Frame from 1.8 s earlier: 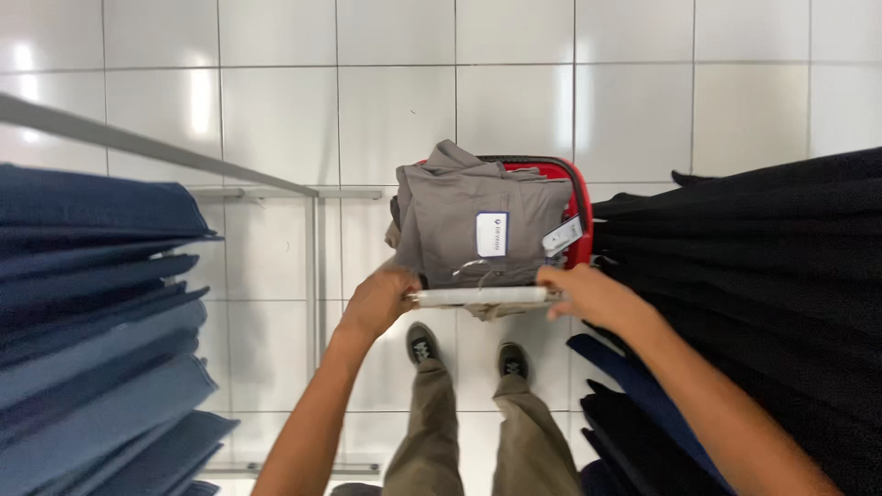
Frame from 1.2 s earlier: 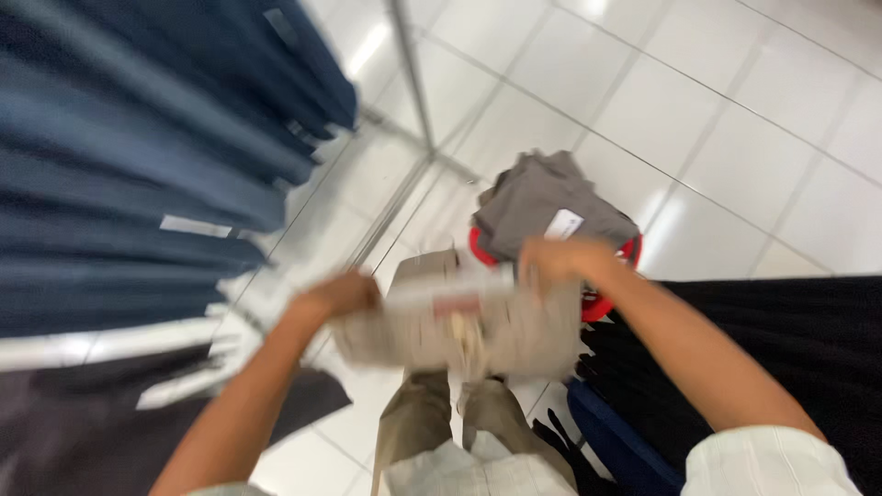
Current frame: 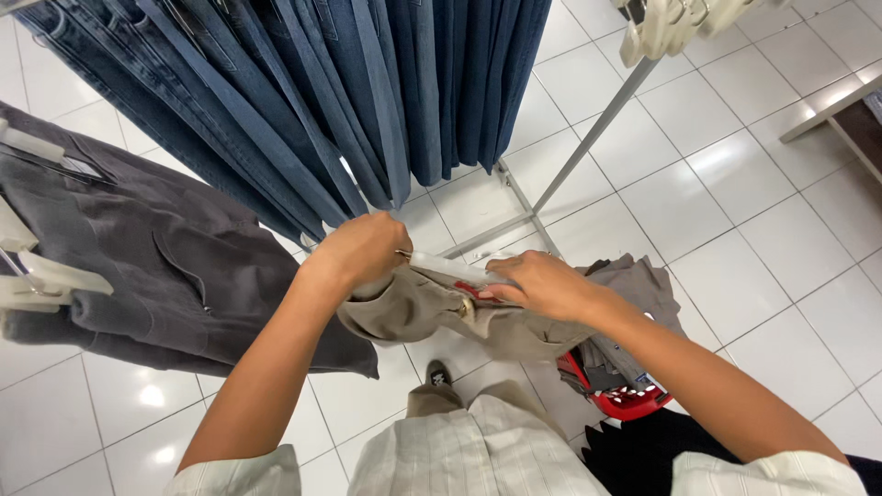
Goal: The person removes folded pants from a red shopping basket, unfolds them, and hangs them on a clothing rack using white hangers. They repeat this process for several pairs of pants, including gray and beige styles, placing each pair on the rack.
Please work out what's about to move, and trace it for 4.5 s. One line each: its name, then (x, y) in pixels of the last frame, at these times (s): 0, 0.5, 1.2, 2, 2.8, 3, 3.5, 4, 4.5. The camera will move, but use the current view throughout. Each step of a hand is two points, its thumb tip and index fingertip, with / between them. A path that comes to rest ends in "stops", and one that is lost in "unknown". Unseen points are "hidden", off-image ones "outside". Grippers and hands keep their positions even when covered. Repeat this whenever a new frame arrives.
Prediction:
beige pants: (462, 314) (472, 262) (448, 271) (444, 274) (433, 265) (461, 323) (422, 354) (405, 353) (313, 269)
white clip hanger: (452, 269) (441, 229) (409, 238) (411, 227) (391, 265) (383, 269) (351, 278) (327, 238) (171, 123)
left hand: (399, 263)/(399, 257) (394, 269)/(400, 241) (386, 326)/(358, 284) (436, 354)/(418, 325) (439, 389)/(418, 386) (430, 384)/(396, 381) (375, 405)/(350, 416) (346, 372)/(326, 376) (168, 283)/(154, 296)
right hand: (486, 289)/(486, 279) (475, 210)/(480, 200) (452, 209)/(444, 200) (441, 232)/(458, 242) (389, 304)/(386, 301) (372, 310)/(381, 304) (341, 331)/(351, 317) (345, 252)/(346, 257) (431, 307)/(428, 310)

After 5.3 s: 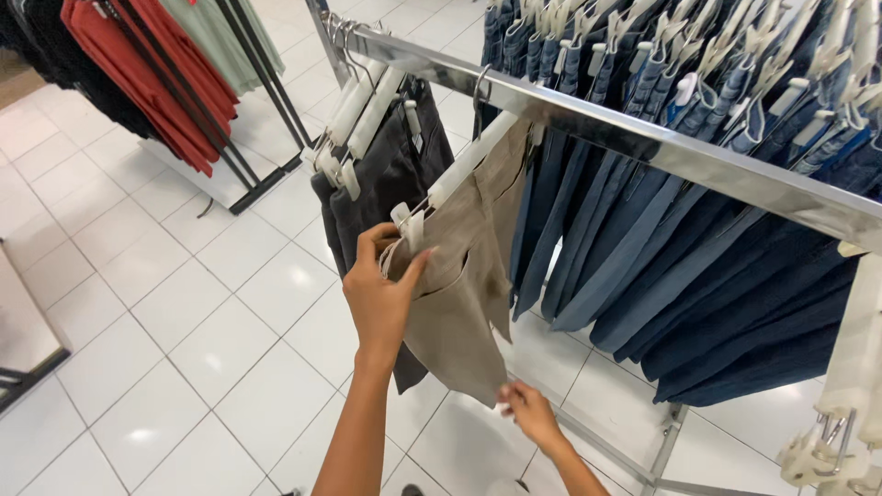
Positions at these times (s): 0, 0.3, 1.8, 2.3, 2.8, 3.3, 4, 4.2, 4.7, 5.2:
beige pants: (466, 262) (457, 262) (461, 268) (454, 272) (445, 305) (450, 316) (436, 331) (433, 349) (434, 339) (442, 358)
left hand: (431, 251)/(396, 232) (425, 320)/(402, 302) (400, 366)/(405, 368) (392, 360)/(397, 381) (392, 352)/(398, 370) (397, 377)/(399, 396) (421, 396)/(423, 419) (400, 393)/(415, 415) (408, 424)/(420, 438) (402, 410)/(414, 432)
right hand: (506, 388)/(499, 396) (513, 301)/(506, 298) (479, 364)/(486, 391) (498, 355)/(494, 381) (501, 344)/(488, 362) (491, 364)/(496, 386) (464, 386)/(474, 409) (488, 381)/(481, 399) (487, 397)/(479, 417) (494, 397)/(487, 399)

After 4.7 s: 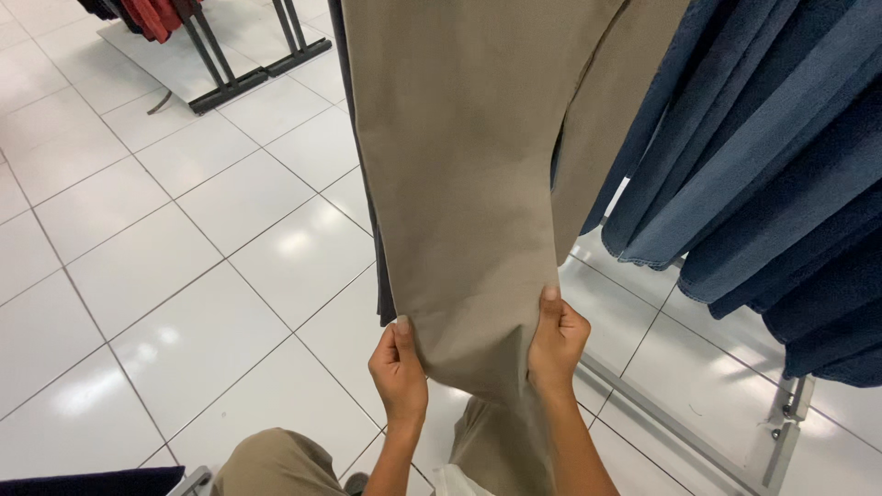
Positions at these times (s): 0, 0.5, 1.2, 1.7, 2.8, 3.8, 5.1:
beige pants: (469, 165) (484, 189) (469, 169) (462, 162) (453, 181) (437, 184) (450, 221)
left hand: (400, 323)/(418, 353) (393, 272)/(413, 320) (432, 340)/(433, 381) (396, 274)/(411, 323) (390, 302)/(404, 323) (415, 326)/(415, 325) (408, 353)/(402, 399)
right hand: (554, 291)/(535, 329) (571, 288)/(551, 299) (523, 304)/(529, 346) (535, 320)/(509, 314) (477, 343)/(472, 353) (503, 338)/(484, 369) (530, 343)/(544, 388)

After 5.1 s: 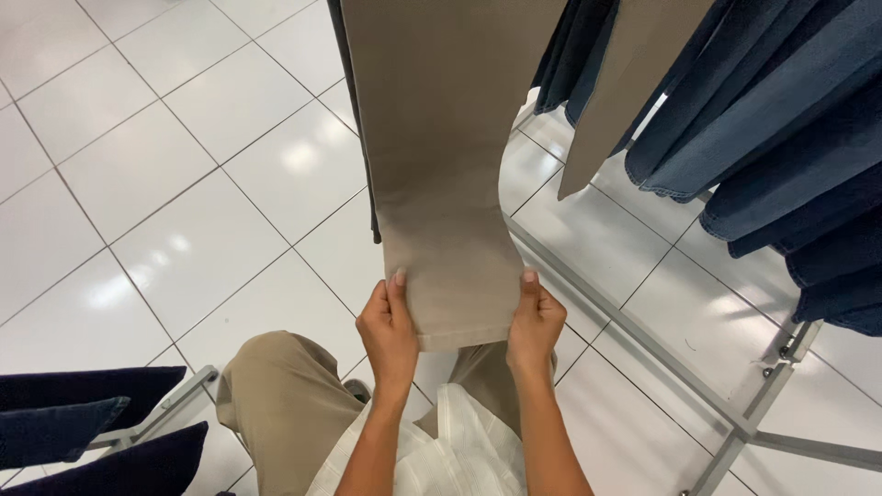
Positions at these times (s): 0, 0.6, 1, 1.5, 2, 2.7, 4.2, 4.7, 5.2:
beige pants: (448, 124) (454, 91) outside outside outside outside (659, 78) (681, 117) (640, 135)
left hand: (397, 276)/(390, 321) (413, 293)/(414, 324) (511, 213)/(518, 197) outside outside/(610, 1) outside/(651, 22) (542, 198)/(537, 234) (519, 235)/(531, 254) (534, 226)/(539, 246)
right hand: (531, 272)/(541, 318) (554, 297)/(544, 297) (592, 301)/(582, 306) (645, 235)/(634, 248) outside/(779, 28) outside (699, 254)/(655, 267) (676, 264)/(648, 249) (654, 281)/(621, 282)

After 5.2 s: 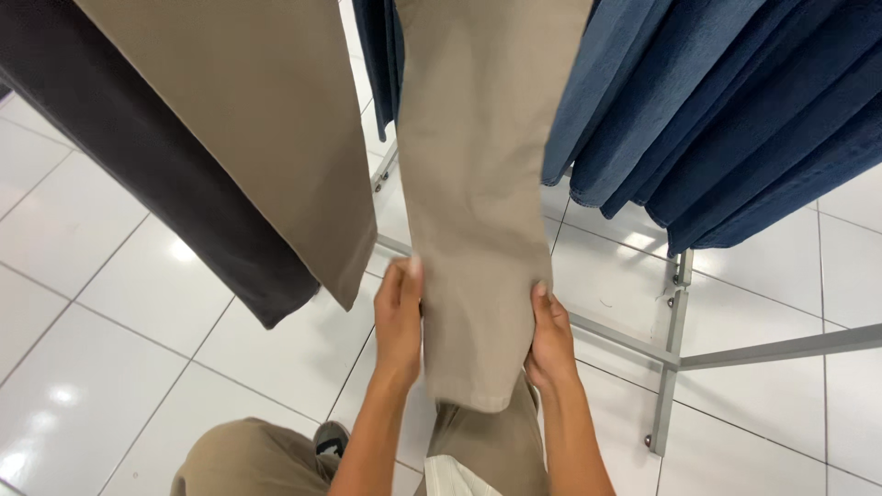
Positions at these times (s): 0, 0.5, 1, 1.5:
beige pants: (475, 152) (501, 154) (485, 161) (460, 164)
left hand: (414, 263)/(428, 279) (423, 288)/(448, 316) (437, 311)/(455, 340) (424, 310)/(435, 337)
right hand: (539, 274)/(514, 284) (567, 245)/(540, 269) (516, 305)/(505, 330) (527, 340)/(466, 320)

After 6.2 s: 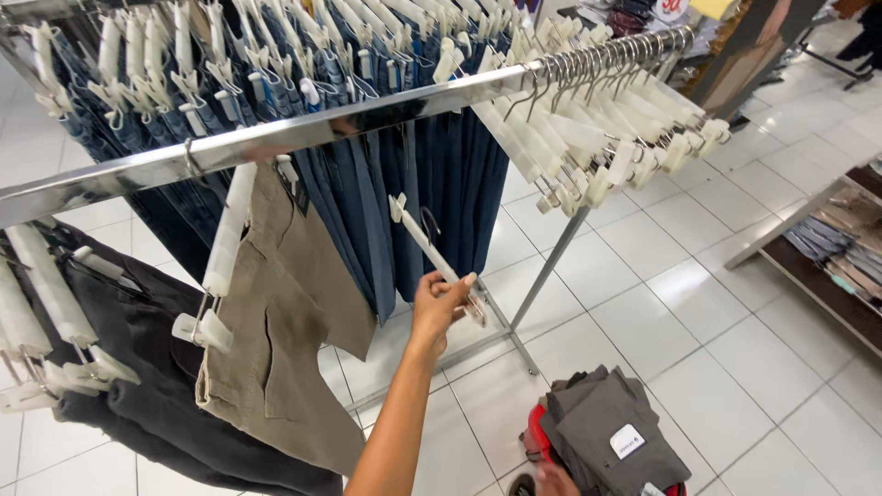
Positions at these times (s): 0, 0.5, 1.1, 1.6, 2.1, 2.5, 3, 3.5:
white clip hanger: (431, 254) (467, 362) (583, 414) (626, 420) (619, 449) (604, 492) outside outside
left hand: (469, 276)/(447, 273) (510, 395)/(484, 398) (549, 388)/(537, 385) (596, 340)/(584, 370) (631, 392)/(608, 395) (649, 430)/(635, 425) outside/(644, 484) (620, 485)/(662, 489)
right hand: (552, 467)/(536, 460) (500, 453)/(523, 417) (638, 480)/(625, 478) (701, 495)/(671, 488) (610, 475)/(620, 481) (587, 488)/outside outside outside

